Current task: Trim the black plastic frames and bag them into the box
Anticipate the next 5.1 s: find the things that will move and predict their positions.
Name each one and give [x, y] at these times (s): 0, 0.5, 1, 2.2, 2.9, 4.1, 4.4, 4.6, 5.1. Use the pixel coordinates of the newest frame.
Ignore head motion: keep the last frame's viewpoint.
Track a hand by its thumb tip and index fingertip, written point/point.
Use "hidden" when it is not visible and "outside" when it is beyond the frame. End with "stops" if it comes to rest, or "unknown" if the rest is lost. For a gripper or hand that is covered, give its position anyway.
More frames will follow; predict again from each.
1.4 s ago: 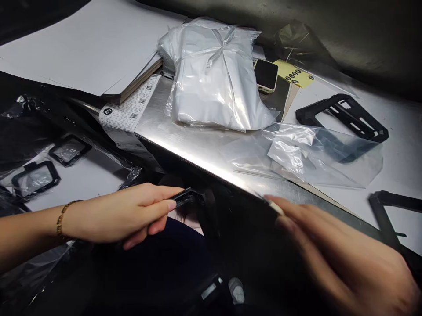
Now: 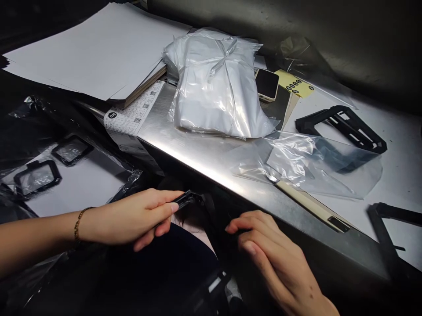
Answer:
black plastic frame: [206, 241] [205, 265] [176, 221] [204, 280] [198, 259] [160, 237] [182, 242] [174, 242] [177, 231]
clear plastic bag: [307, 165] [307, 165] [309, 162] [185, 241] [183, 241] [202, 252] [207, 254] [204, 253] [211, 239]
right hand: [242, 239]/[233, 242] [234, 267]/[234, 267] [251, 165]/[247, 153] [174, 265]/[184, 265] [180, 268]/[183, 264] unknown

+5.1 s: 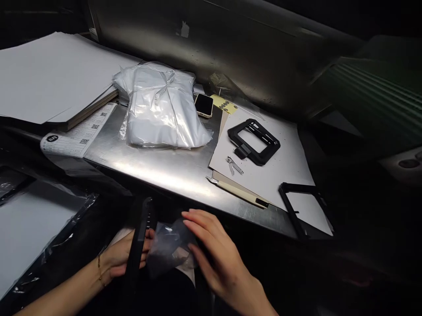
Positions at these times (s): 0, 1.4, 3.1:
black plastic frame: [138, 252] [147, 243] [156, 267]
clear plastic bag: [169, 248] [152, 234] [160, 260]
left hand: [153, 236]/[153, 239] [136, 229]/[129, 236] [130, 247]/[130, 262]
right hand: [198, 249]/[185, 224] [194, 225]/[186, 227] [153, 310]/[151, 306]

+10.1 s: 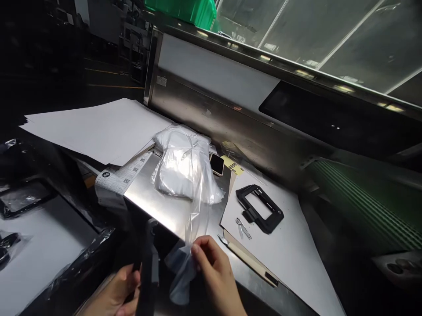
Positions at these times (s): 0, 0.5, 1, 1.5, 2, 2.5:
black plastic frame: [148, 272] outside outside outside outside outside
clear plastic bag: [190, 237] [183, 268] outside [161, 295] [152, 305] [148, 300]
left hand: [141, 264]/[150, 277] outside/[132, 310] [115, 307]/[109, 303] [139, 307]/[145, 289] [130, 307]/outside [127, 301]/outside
right hand: [195, 241]/[194, 251] outside [196, 302]/[191, 312] [182, 274]/[173, 279] outside [176, 295]/[174, 281]

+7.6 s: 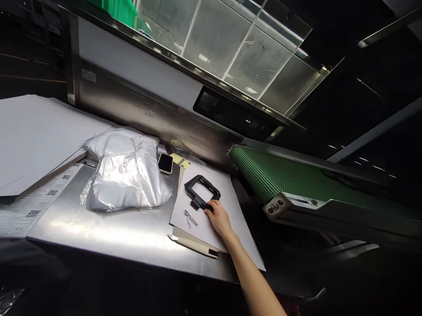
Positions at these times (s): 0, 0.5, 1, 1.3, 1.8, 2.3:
black plastic frame: [202, 191] [209, 186] [127, 285] [118, 315] outside outside
right hand: [204, 206]/[205, 201] [211, 211]/[213, 204] outside/[165, 298] [160, 302]/[152, 294] [156, 281]/[146, 297] [168, 246]/[167, 235]

